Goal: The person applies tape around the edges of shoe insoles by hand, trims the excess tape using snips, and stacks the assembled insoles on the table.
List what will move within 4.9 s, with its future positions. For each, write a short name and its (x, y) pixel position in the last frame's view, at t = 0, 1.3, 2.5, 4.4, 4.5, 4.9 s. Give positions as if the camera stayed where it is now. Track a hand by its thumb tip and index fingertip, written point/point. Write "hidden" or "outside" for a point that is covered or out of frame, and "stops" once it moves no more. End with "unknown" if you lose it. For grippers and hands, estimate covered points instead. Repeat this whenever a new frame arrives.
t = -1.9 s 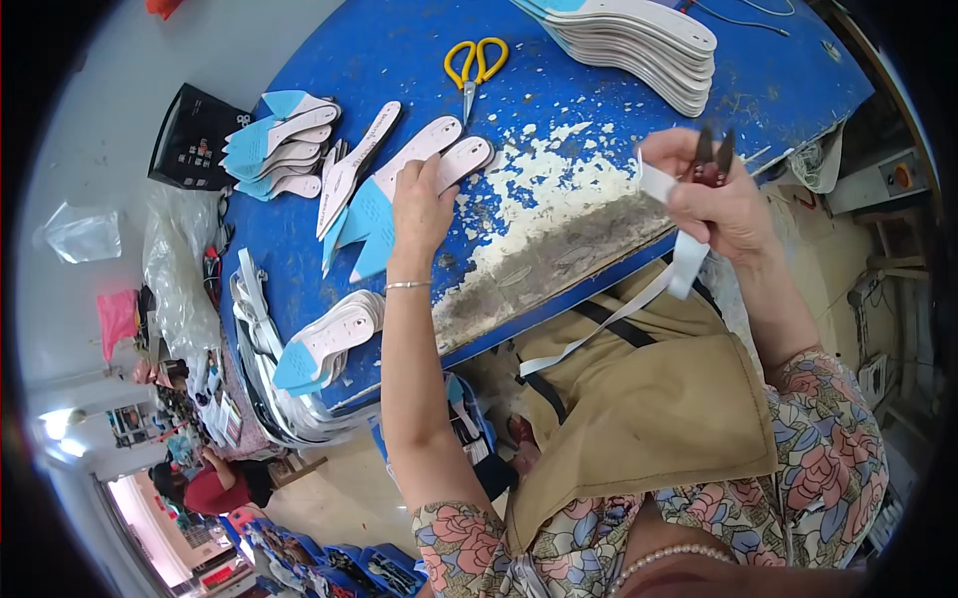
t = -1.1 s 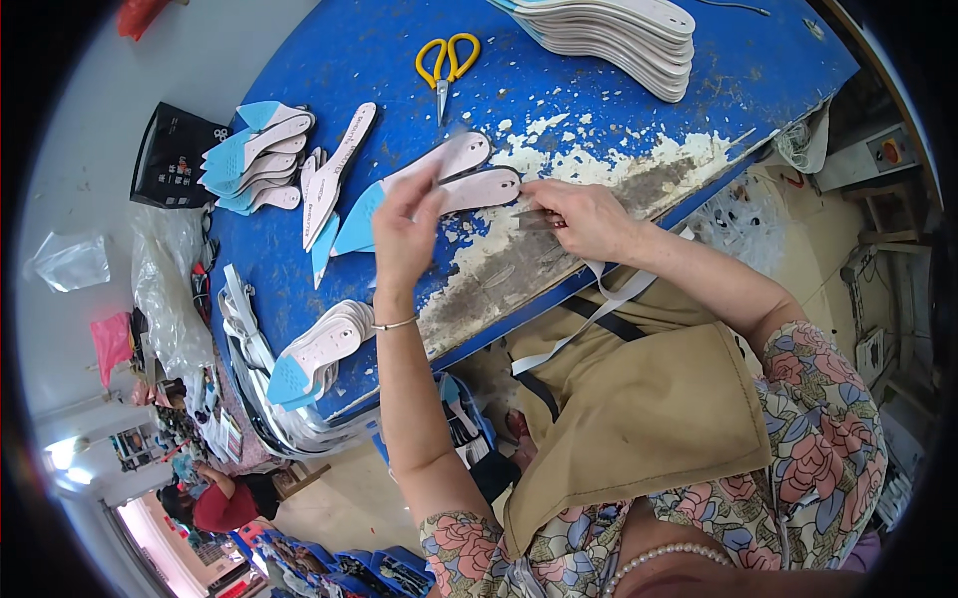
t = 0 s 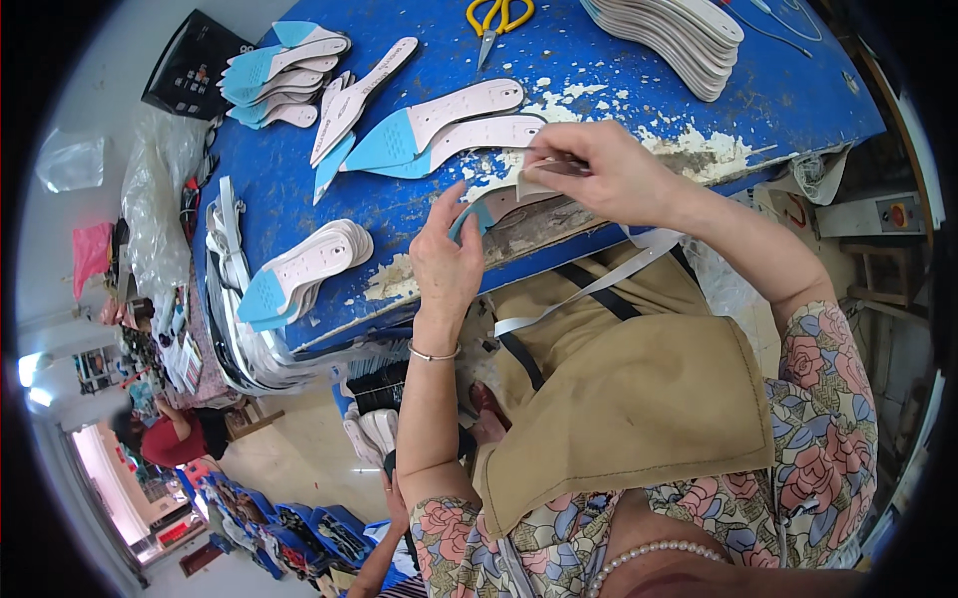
pink insole with blue toe: (512, 199) (504, 205) (416, 225) hidden hidden hidden
red thread snips: (560, 166) hidden (482, 188) hidden hidden hidden
white tape strip: (629, 266) (594, 249) (581, 287) (710, 196) (697, 198) (689, 164)
left hand: (472, 216)/(464, 190) (462, 216)/(457, 211) (435, 192)/(438, 179) (605, 311)/(606, 296) (594, 308)/(592, 294) (630, 270)/(631, 257)
right hand: (535, 176)/(542, 165) (487, 194)/(494, 190) (463, 206)/(467, 192) unknown

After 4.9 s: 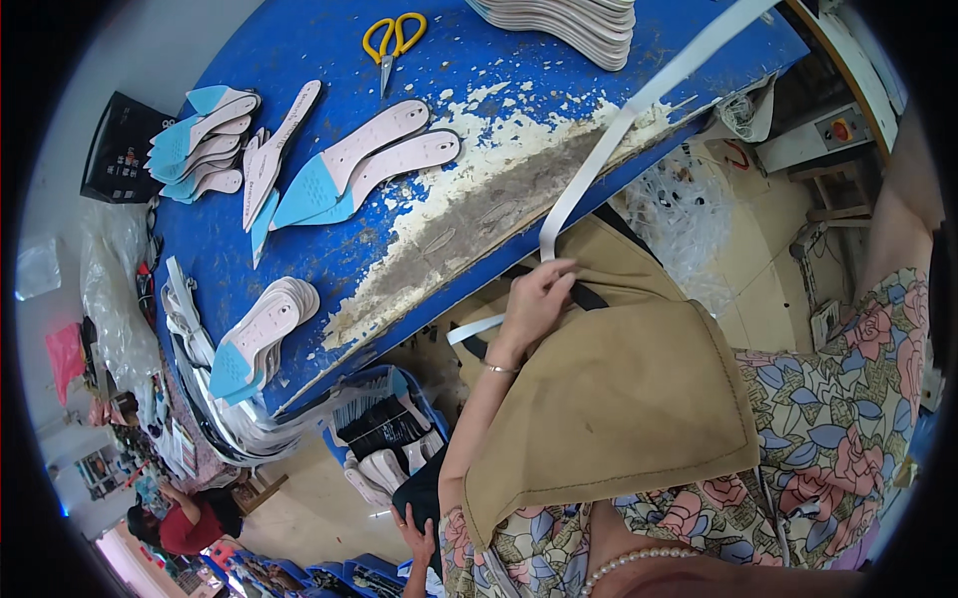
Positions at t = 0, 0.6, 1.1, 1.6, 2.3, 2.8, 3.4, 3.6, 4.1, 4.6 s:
pink insole with blue toe: hidden (399, 250) (374, 451) (361, 401) (384, 391) (402, 379) (402, 371) (392, 379) (403, 378) (402, 381)
red thread snips: hidden (518, 42) (336, 354) (393, 325) (445, 366) (464, 364) (468, 347) (464, 317) (481, 318) hidden
white tape strip: (611, 142) (550, 252) (370, 380) (574, 250) (554, 272) (561, 253) (563, 259) (574, 248) (581, 250) (454, 239)
left hand: (571, 278)/(570, 263) (382, 359)/(391, 339) (375, 437)/(371, 411) (302, 392)/(325, 369) (359, 355)/(360, 353) (363, 348)/(361, 345) (432, 348)/(416, 318) (424, 354)/(422, 334) (427, 355)/(429, 347) (378, 360)/(382, 351)

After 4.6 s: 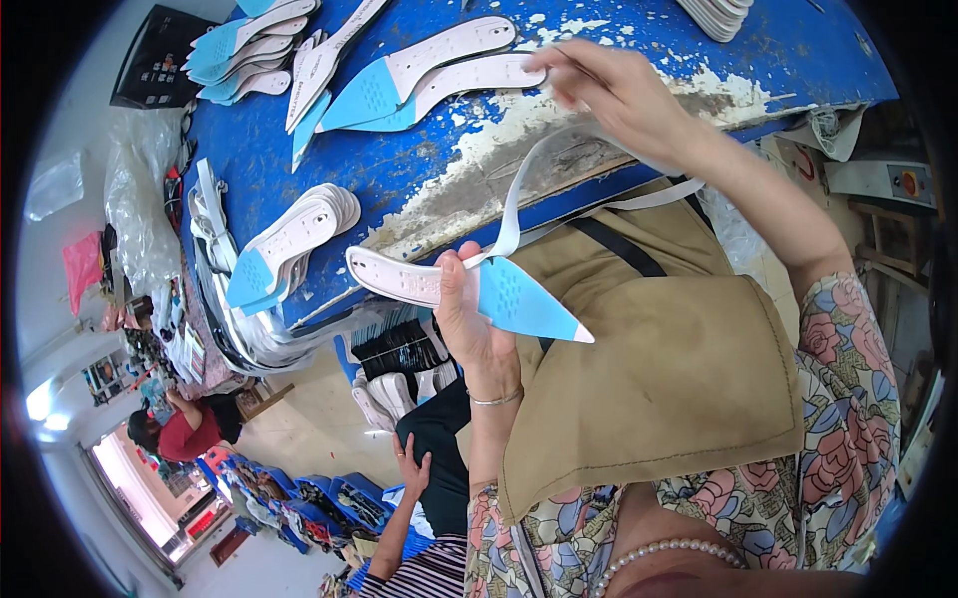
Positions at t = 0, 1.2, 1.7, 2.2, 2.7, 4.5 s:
pink insole with blue toe: (467, 290) (472, 305) (400, 336) (439, 289) (469, 252) (516, 257)
red thread snips: hidden hidden (510, 237) (514, 276) (552, 243) hidden
white tape strip: (546, 149) (591, 181) (650, 198) stops
left hand: (444, 261)/(450, 251) (449, 280)/(462, 270) (387, 317)/(412, 302) (447, 270)/(467, 270) (484, 229)/(489, 230) (505, 264)/(522, 229)
right hand: (549, 80)/(544, 73) (517, 262)/(510, 262) (489, 260)/(513, 288) (494, 293)/(529, 284) (535, 270)/(562, 260) (456, 254)/(428, 128)

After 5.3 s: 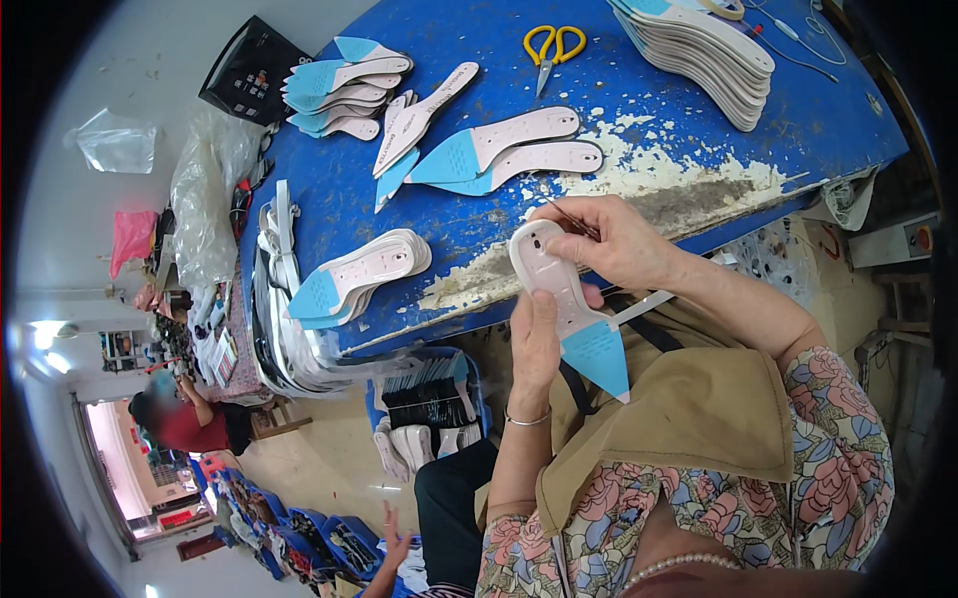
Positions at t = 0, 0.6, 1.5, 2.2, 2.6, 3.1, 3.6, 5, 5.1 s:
pink insole with blue toe: (566, 302) (552, 327) (547, 325) (583, 305) (585, 303) (587, 283) (542, 265) (428, 346) (322, 289)
red thread snips: hidden (559, 252) (577, 318) (616, 301) (616, 298) (637, 298) (646, 222) (615, 283) (617, 241)
left hand: (532, 291)/(572, 272) (494, 270)/(510, 231) (489, 256)/(512, 246) (566, 305)/(565, 293) (563, 277)/(560, 287) (575, 277)/(567, 259) (552, 247)/(563, 215) (348, 308)/(385, 265) (338, 262)/(301, 235)
right hand: (552, 247)/(528, 231) (536, 268)/(527, 264) (565, 317)/(568, 310) (593, 290)/(591, 285) (591, 278)/(591, 273) (613, 283)/(604, 262) (621, 220)/(615, 219) (560, 289)/(558, 290) (562, 254)/(562, 255)

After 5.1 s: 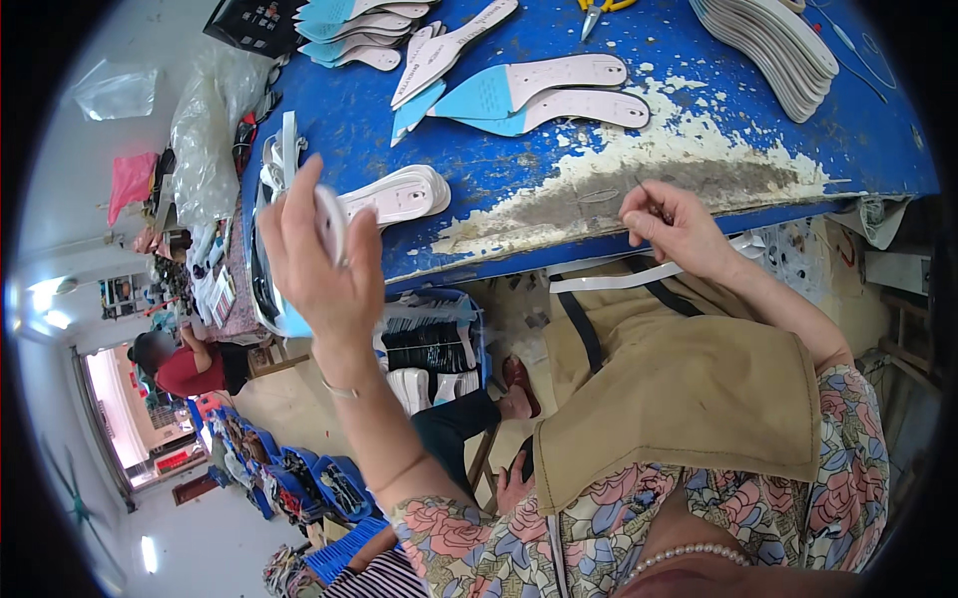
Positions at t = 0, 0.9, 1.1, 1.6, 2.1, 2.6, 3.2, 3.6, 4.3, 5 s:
pink insole with blue toe: (329, 232) (366, 215) (364, 218) (361, 222) (361, 222) (348, 215) (360, 242) (366, 265) (572, 144) (739, 39)
red thread snips: (654, 206) (670, 149) (669, 151) (668, 125) stops
stack of taped insoles: (386, 200) (386, 200) (386, 200) (386, 200) (386, 200) (346, 221) (354, 238) (360, 256) (593, 122) (752, 44)
left hand: (372, 205)/(322, 169) (408, 222)/(345, 171) (408, 227)/(343, 174) (326, 214)/(288, 204) (304, 243)/(272, 247) (275, 252)/(244, 256) (270, 282)/(290, 259) (269, 292)/(291, 234) (882, 135)/(820, 87) unknown
right hand: (629, 218)/(626, 219) (630, 154)/(630, 160) (631, 156)/(631, 161) (627, 131)/(629, 124) (354, 187)/(360, 159) (257, 249)/(276, 225) (291, 266)/(288, 219) (353, 302)/(307, 220) (893, 255)/(872, 104) unknown

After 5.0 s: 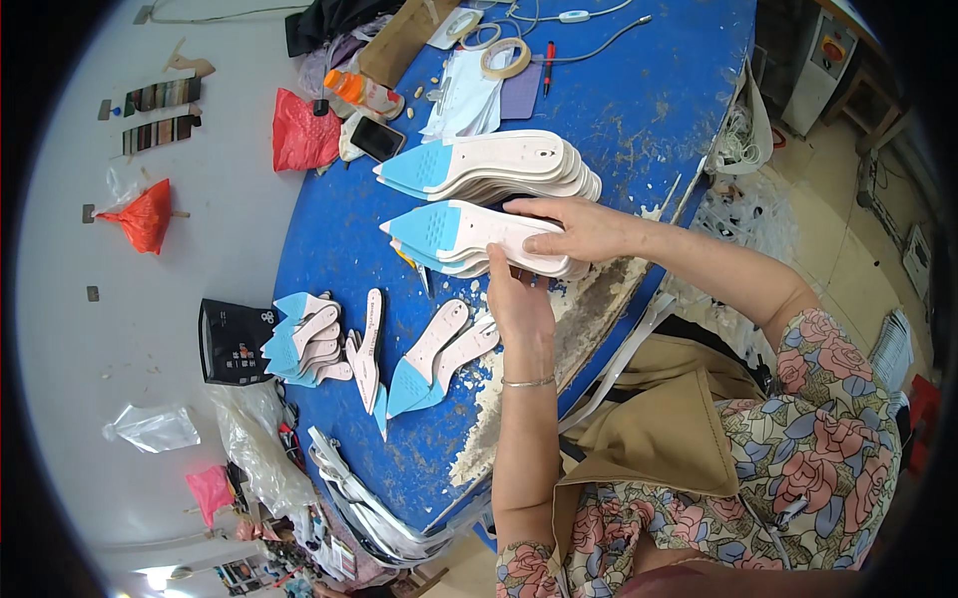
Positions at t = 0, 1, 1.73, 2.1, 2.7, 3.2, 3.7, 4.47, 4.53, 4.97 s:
pink insole with blue toe: (479, 233) (475, 257) (466, 239) stops
white tape strip: (621, 359) (621, 359) (621, 359) (621, 359) (613, 361) (607, 416) (601, 365) (586, 374) (588, 324) (645, 255)
stack of taped insoles: (479, 244) (471, 288) (474, 326) stops
left hand: (488, 248)/(509, 233) (469, 355)/(471, 335) (500, 454)/(507, 443) (495, 472)/(501, 465) (501, 487)/(508, 479) (479, 483)/(483, 476) (453, 488)/(454, 484) (502, 479)/(509, 472) (505, 481)/(512, 474) (511, 498)/(513, 501)
right hand: (532, 242)/(510, 204) (505, 319)/(499, 298) (490, 341)/(475, 331) (487, 352)/(471, 344) (516, 467)/(515, 462) (524, 477)/(526, 468) (516, 438)/(513, 432) (469, 451)/(467, 450) (459, 428)/(457, 428) (484, 250)/(495, 259)

